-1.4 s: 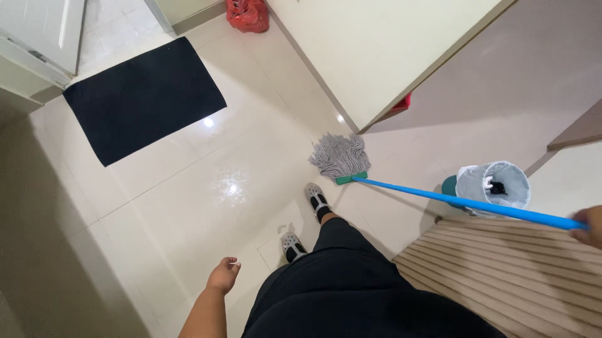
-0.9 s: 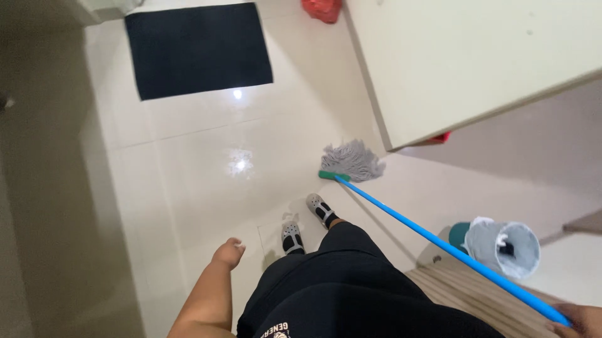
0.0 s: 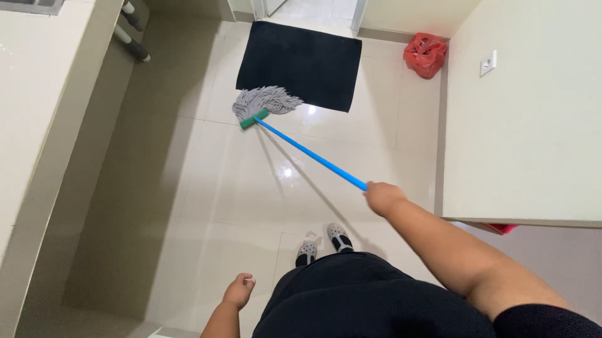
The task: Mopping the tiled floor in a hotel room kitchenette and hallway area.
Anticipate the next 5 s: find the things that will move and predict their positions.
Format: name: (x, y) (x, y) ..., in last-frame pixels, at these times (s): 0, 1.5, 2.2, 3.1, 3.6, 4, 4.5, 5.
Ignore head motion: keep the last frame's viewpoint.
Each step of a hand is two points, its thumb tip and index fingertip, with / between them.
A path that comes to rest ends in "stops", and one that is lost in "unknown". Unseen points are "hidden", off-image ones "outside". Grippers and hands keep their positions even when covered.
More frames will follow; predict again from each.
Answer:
string mop with blue handle: (296, 145) (435, 186) (284, 254) (389, 199) (343, 181) (254, 166) (213, 161) (267, 211)
left hand: (254, 279)/(250, 276) (289, 245)/(284, 240) (290, 272)/(285, 266) (294, 262)/(288, 258) (289, 269)/(285, 264) (268, 309)/(264, 307) (287, 336)/(284, 334) (316, 215)/(308, 193)
right hand: (366, 194)/(372, 195) (531, 291)/(546, 292) (395, 262)/(393, 252) (568, 267)/(584, 262) (469, 221)/(473, 211) (328, 179)/(330, 167) (288, 177)/(282, 160) (380, 205)/(364, 191)

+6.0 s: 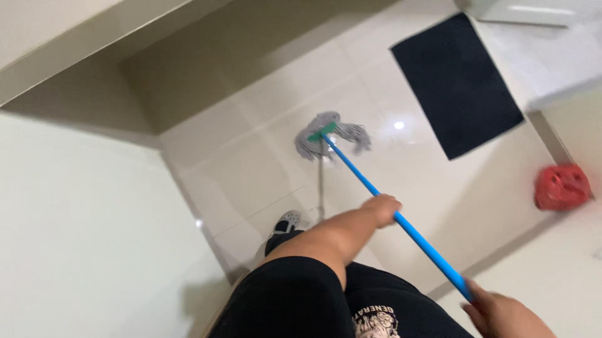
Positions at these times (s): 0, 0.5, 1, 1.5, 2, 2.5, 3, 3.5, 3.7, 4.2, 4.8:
string mop with blue handle: (362, 178) (262, 194) (349, 167) (419, 182) (347, 138) (239, 159) (302, 155) (405, 228) (419, 273) (399, 241) (336, 183)
left hand: (393, 221)/(393, 216) (311, 219)/(301, 203) (385, 212)/(388, 202) (430, 240)/(434, 231) (363, 181)/(366, 175) (276, 192)/(273, 180) (314, 193)/(315, 183) (401, 276)/(404, 264) (423, 322)/(422, 310) (401, 288)/(400, 277) (332, 220)/(333, 214)
right hand: (469, 311)/(471, 284) (385, 257)/(375, 236) (466, 270)/(461, 251) (455, 322)/(450, 301) (403, 245)/(401, 219) (335, 222)/(321, 202) (382, 234)/(377, 217) outside outside outside (402, 292)/(397, 272)

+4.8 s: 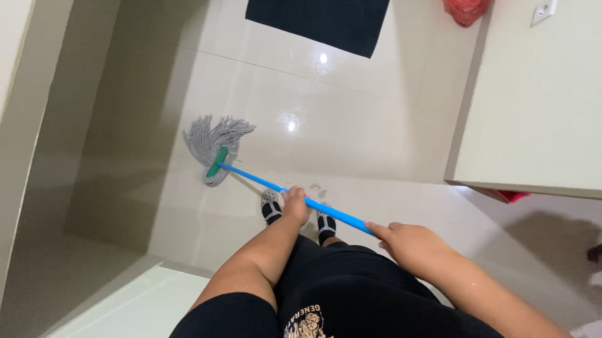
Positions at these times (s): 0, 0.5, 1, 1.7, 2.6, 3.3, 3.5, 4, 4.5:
string mop with blue handle: (268, 184) (373, 169) (336, 180) (240, 225) (318, 194) (266, 211) (302, 177) (326, 138) (203, 173)
left hand: (308, 201)/(305, 195) (413, 202)/(402, 195) (374, 209)/(368, 199) (297, 221)/(286, 223) (375, 208)/(364, 200) (330, 203)/(319, 207) (360, 192)/(350, 188) (368, 177)/(369, 170) (267, 177)/(260, 166)
right hand: (380, 246)/(368, 227) (484, 288)/(480, 252) (464, 280)/(451, 249) (362, 255)/(347, 241) (510, 254)/(476, 224) (414, 237)/(395, 218) (459, 239)/(440, 211) (460, 242)/(453, 215) (293, 225)/(281, 201)

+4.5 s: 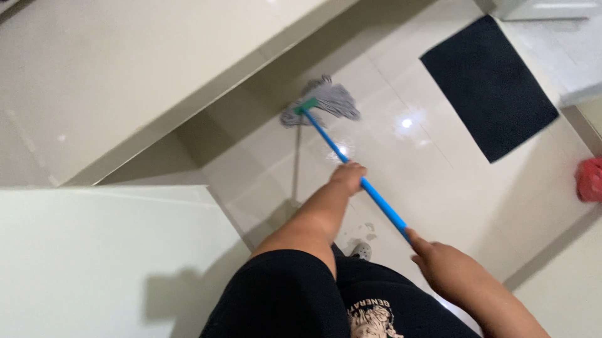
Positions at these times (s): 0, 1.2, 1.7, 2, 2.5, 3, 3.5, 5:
string mop with blue handle: (335, 148) (351, 175) (271, 101) (242, 130) (342, 189) (470, 271) (492, 215) (509, 328)
left hand: (362, 189)/(362, 177) (366, 224)/(370, 215) (276, 147)/(283, 139) (267, 168)/(267, 159) (362, 234)/(359, 231) (456, 326)/(459, 321) (460, 254)/(461, 249) outside
right hand: (413, 258)/(408, 230) (418, 314)/(426, 294) (296, 209)/(299, 185) (308, 212)/(303, 190) (438, 313)/(430, 292) outside outside/(515, 337) unknown

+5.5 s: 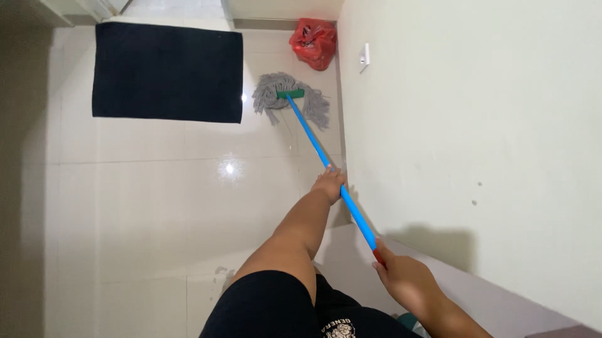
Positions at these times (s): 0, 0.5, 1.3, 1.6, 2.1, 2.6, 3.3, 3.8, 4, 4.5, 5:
string mop with blue handle: (313, 141) (257, 198) (281, 192) (208, 215) (216, 232) (298, 231) (135, 333) (165, 312) (191, 299) (243, 267) (139, 322)
left hand: (341, 192)/(344, 184) (308, 233)/(306, 224) (324, 241)/(323, 232) (269, 241)/(265, 234) (287, 249)/(282, 242) (344, 278)/(339, 268) (211, 312)/(202, 312) (243, 307)/(234, 301) (270, 295)/(257, 296) (294, 283)/(286, 280) (211, 292)/(204, 295)
right hand: (377, 266)/(378, 245) (360, 314)/(351, 288) (368, 317)/(364, 282) (302, 304)/(287, 273) (325, 306)/(317, 281) outside/(417, 316) outside/(208, 337) outside outside (374, 310)/(366, 276) outside/(185, 330)

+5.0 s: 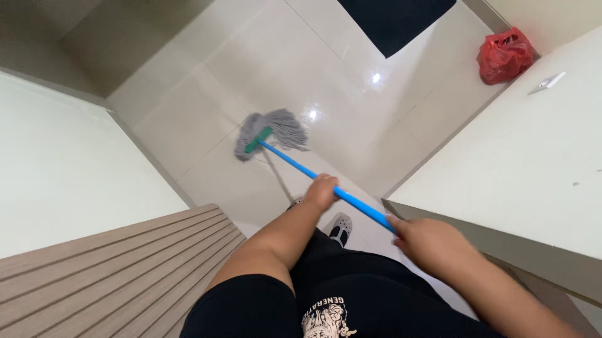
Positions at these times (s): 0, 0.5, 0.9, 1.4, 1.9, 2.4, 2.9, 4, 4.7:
string mop with blue handle: (301, 168) (328, 176) (390, 189) (314, 155) (406, 206) (417, 201) (316, 185) (349, 189) (265, 201)
left hand: (344, 194)/(335, 190) (382, 216)/(374, 210) (438, 240)/(428, 230) (353, 200)/(351, 193) (433, 268)/(430, 259) (432, 254)/(430, 245) (353, 228)/(348, 220) (404, 225)/(389, 220) (333, 212)/(319, 215)
right hand: (397, 244)/(392, 223) (466, 286)/(452, 257) (518, 327)/(516, 292) (411, 266)/(408, 240) outside outside/(503, 325) (438, 302)/(417, 271) (474, 309)/(466, 274) (389, 261)/(372, 236)

